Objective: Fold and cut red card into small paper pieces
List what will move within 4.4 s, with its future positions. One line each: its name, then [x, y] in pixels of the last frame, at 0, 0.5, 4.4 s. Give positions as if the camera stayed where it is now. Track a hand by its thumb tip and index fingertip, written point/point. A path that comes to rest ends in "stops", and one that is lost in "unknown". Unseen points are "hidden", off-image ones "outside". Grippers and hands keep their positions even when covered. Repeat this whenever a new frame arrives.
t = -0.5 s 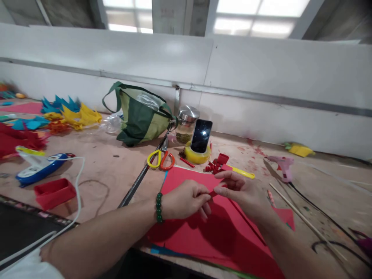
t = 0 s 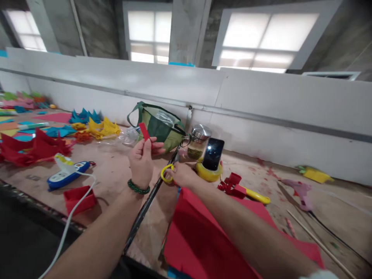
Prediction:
small red paper strip: [145, 133] [158, 137] [207, 249]
yellow-handled scissors: [169, 171] [189, 172] [172, 177]
left hand: [151, 140]/[157, 140] [164, 145]/[169, 147] [200, 242]/[196, 267]
right hand: [168, 167]/[173, 173] [188, 177]/[185, 174] [171, 160]/[172, 157]

